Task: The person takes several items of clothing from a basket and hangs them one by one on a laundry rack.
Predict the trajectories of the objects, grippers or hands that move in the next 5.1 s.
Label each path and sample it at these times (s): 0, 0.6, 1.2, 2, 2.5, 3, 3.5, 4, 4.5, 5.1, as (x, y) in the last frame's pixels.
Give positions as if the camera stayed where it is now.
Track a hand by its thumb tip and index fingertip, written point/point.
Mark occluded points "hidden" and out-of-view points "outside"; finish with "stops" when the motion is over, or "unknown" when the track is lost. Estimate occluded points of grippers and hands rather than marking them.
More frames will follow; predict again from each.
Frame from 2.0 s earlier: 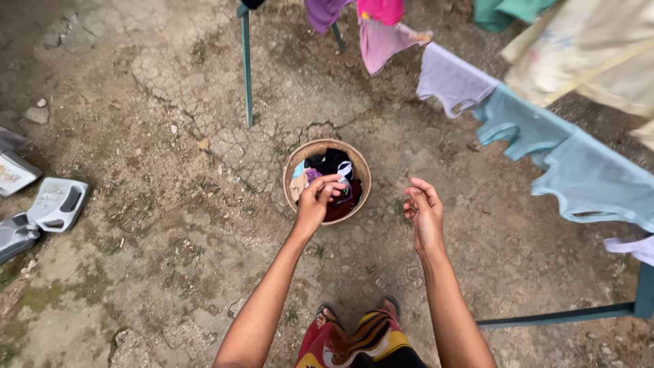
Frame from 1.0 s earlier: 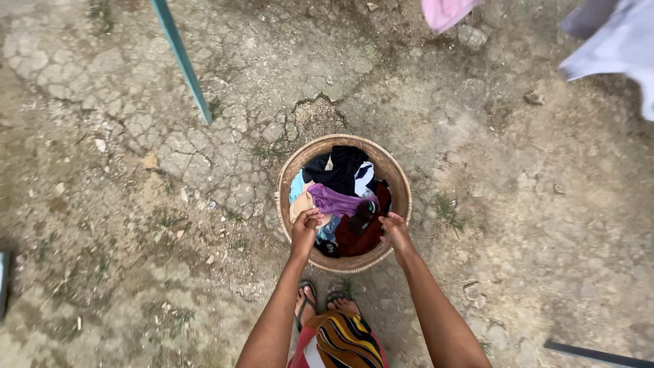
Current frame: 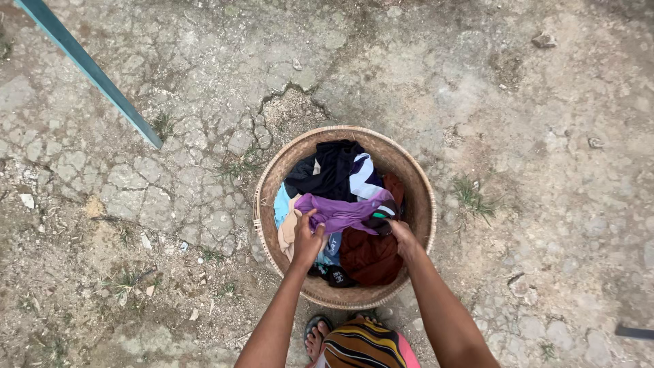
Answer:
white T-shirt with dark print: (363, 179) (363, 179) (363, 179) (363, 301) (368, 318) (322, 361) hidden hidden outside outside
small brown pants: (371, 254) (330, 216) (297, 297) stops
purple garment: (337, 212) (283, 201) stops
left hand: (323, 224)/(315, 209) (320, 226)/(314, 208) (321, 241)/(294, 207) (331, 271)/(301, 226) (202, 234)/(237, 186) unknown
right hand: (380, 219)/(376, 221) (341, 210)/(350, 204) (344, 216)/(349, 226) (397, 231)/(383, 245) unknown

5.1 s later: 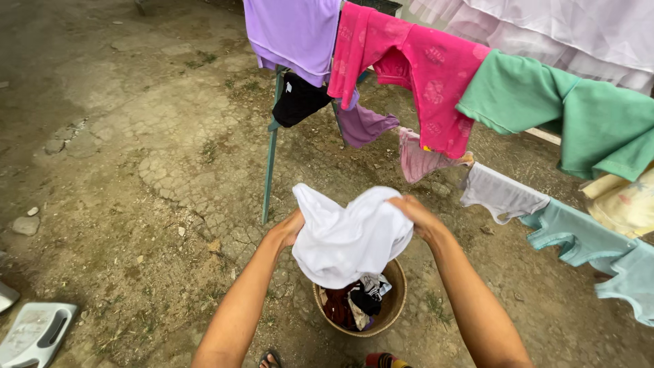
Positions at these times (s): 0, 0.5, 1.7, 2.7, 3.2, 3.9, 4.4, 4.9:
white T-shirt with dark print: (347, 237) (304, 212) (280, 210) (244, 176) (266, 175) (252, 175) (256, 94) outside
left hand: (313, 200)/(332, 209) (289, 169)/(313, 178) (231, 173)/(249, 175) (209, 141)/(201, 132) (194, 144)/(194, 141) (197, 115)/(213, 127) (197, 44)/(188, 13) outside
right hand: (387, 202)/(385, 204) (348, 212)/(342, 211) (344, 177)/(356, 162) (291, 165)/(293, 146) (354, 177)/(352, 171) (340, 178)/(343, 175) (363, 89)/(366, 84) outside

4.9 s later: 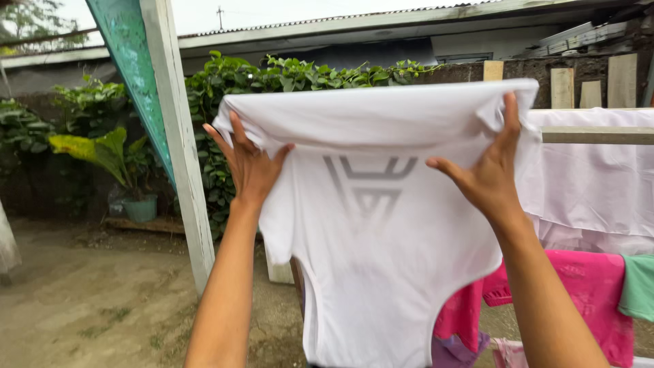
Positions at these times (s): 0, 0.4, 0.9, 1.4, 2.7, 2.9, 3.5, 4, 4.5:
white T-shirt with dark print: (376, 210) (361, 207) (365, 226) (375, 221) (375, 213) (445, 286) stops
left hand: (289, 146)/(227, 114) (276, 130)/(245, 109) (258, 134)/(262, 130) (255, 161)/(247, 153) (304, 263)/(312, 259) (313, 302)/(321, 302) outside outside outside
right hand: (431, 160)/(510, 98) (453, 129)/(482, 100) (519, 153)/(511, 140) (534, 155)/(559, 144) (502, 284)/(485, 280) (499, 331)/(491, 315) outside outside outside

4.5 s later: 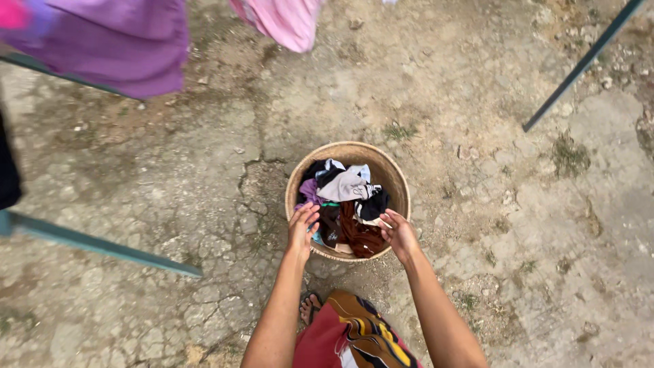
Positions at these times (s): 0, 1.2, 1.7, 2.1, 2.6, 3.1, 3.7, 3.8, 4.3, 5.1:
small brown pants: (357, 231) (341, 197) (341, 179) (331, 193) (361, 207) (375, 193) (387, 237) (382, 232) (351, 236) (311, 273)
left hand: (309, 211)/(310, 204) (338, 223)/(333, 201) (315, 182)/(308, 155) (311, 167)/(339, 190) (364, 214)/(368, 195) (348, 171)/(359, 185) (391, 231)/(366, 193) (384, 225)/(373, 211) (321, 208)/(333, 188) (302, 212)/(311, 187)
right hand: (393, 214)/(386, 210) (347, 186)/(340, 171) (384, 163)/(371, 119) (322, 194)/(335, 153) (445, 116)/(410, 116) (439, 103)/(418, 114) (433, 138)/(404, 148) (421, 145)/(397, 159) (391, 142)/(357, 155) (358, 184)/(348, 177)

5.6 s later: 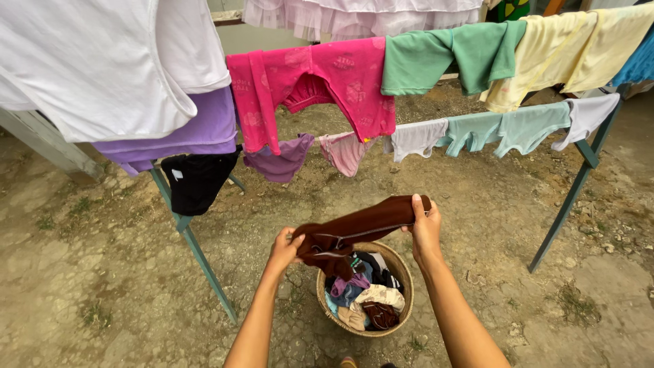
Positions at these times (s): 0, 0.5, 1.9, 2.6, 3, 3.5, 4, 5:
small brown pants: (353, 231) (329, 251) (350, 253) (337, 239) (340, 272) (357, 251) (349, 228) (331, 257)
left hand: (304, 236)/(301, 235) (346, 240)/(344, 212) (334, 236)/(332, 232) (324, 212)/(333, 217) (349, 221)/(351, 228) (334, 220)/(336, 223) (311, 224)/(314, 219) (336, 227)/(337, 201)
right hand: (415, 197)/(411, 200) (352, 220)/(355, 210) (359, 230)/(356, 231) (365, 233)/(360, 209) (346, 257)/(340, 258) (365, 238)/(364, 232) (398, 213)/(396, 213) (345, 227)/(346, 221)

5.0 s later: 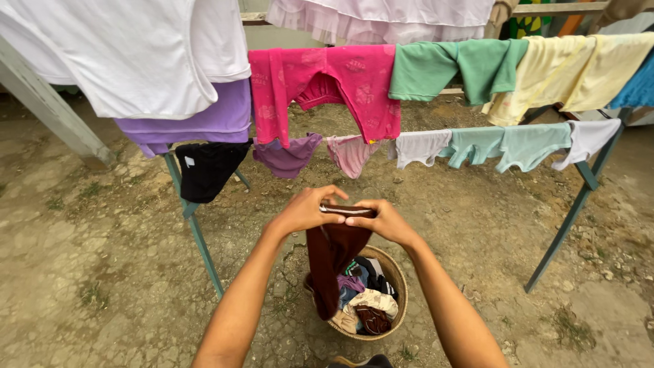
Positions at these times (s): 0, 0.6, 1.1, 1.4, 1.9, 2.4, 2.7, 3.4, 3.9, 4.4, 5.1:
small brown pants: (333, 248) (350, 217) (355, 180) (364, 93) outside outside outside outside hidden hidden hidden
left hand: (339, 221)/(343, 198) (324, 200)/(311, 194) (299, 152)/(297, 143) (303, 74)/(285, 74) outside outside (316, 0)/outside (344, 205)/(347, 201) (338, 277)/(340, 268) (336, 275)/(332, 267) (341, 257)/(343, 258)
right hand: (348, 222)/(349, 217) (392, 195)/(399, 184) (411, 139)/(407, 137) (432, 47)/(433, 32) outside outside outside (409, 193)/(400, 192) (394, 278)/(390, 276) (368, 278)/(372, 274) (362, 251)/(359, 255)

